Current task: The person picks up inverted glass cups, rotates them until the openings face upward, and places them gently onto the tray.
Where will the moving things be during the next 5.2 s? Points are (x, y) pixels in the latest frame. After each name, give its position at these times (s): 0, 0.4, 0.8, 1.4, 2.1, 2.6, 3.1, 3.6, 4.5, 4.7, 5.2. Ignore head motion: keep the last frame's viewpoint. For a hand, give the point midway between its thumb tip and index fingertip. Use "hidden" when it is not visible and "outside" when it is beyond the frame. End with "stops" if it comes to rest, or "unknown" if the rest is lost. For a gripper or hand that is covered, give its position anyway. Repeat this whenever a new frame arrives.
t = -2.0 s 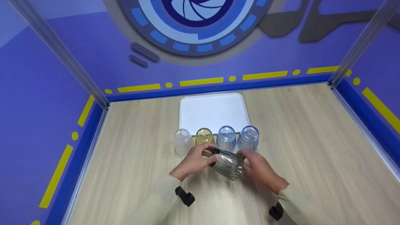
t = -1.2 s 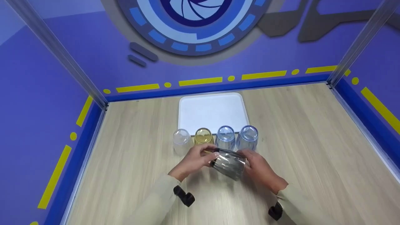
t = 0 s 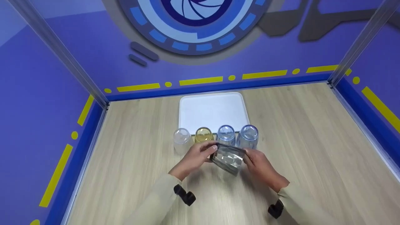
dark gray glass cup: (227, 158) (228, 156) (230, 155) (231, 151) (232, 147) (233, 145) (233, 143) (232, 143) stops
left hand: (220, 146) (220, 144) (220, 142) (219, 139) (217, 138) (218, 139) (219, 140) (220, 141) (224, 143) (225, 144) (229, 144)
right hand: (245, 158) (245, 157) (247, 154) (249, 151) (253, 150) (253, 148) (253, 147) (252, 146) (250, 144) (250, 143) (247, 144)

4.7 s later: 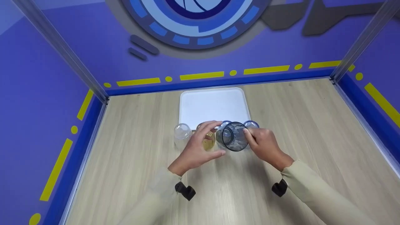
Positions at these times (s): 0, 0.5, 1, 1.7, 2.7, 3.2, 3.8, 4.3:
dark gray glass cup: (233, 136) (231, 136) (230, 136) (230, 136) (229, 137) (228, 136) (226, 135) (224, 130)
right hand: (251, 139) (248, 140) (247, 139) (246, 139) (241, 139) (242, 140) (243, 141) (246, 137)

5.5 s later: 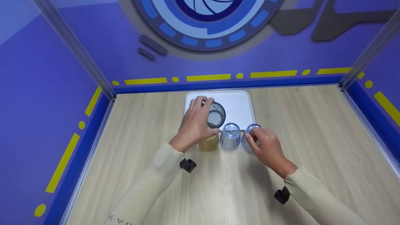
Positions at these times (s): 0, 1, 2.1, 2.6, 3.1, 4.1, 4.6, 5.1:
dark gray glass cup: (214, 115) (206, 110) (199, 109) (198, 109) stops
left hand: (219, 117) (211, 112) (204, 109) (203, 110) stops
right hand: (248, 139) (248, 140) (249, 138) (251, 138) (253, 139) (254, 139) stops

